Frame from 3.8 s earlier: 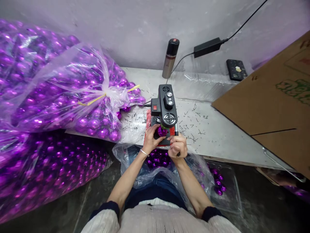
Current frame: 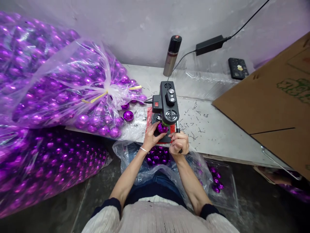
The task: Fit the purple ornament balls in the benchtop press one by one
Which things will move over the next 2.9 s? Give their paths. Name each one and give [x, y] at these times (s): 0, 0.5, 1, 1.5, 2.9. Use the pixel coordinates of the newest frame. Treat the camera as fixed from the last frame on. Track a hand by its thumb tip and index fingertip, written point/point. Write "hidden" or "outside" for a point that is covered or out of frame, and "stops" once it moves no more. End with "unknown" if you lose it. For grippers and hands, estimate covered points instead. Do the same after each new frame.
purple ornament ball: [163, 128] [161, 135] hidden hidden hidden
purple ornament ball: [128, 116] [128, 116] [128, 117] [139, 118] [163, 128]
press lever with black handle: [179, 140] [188, 136] [185, 139] stops
left hand: [166, 133]/[161, 122] [164, 141]/[159, 129] [136, 117]/[130, 109] [141, 116]/[140, 113] [167, 134]/[161, 122]
right hand: [176, 144]/[170, 144] [185, 130]/[178, 138] [181, 135]/[176, 143] [182, 134]/[176, 141] [180, 137]/[175, 141]

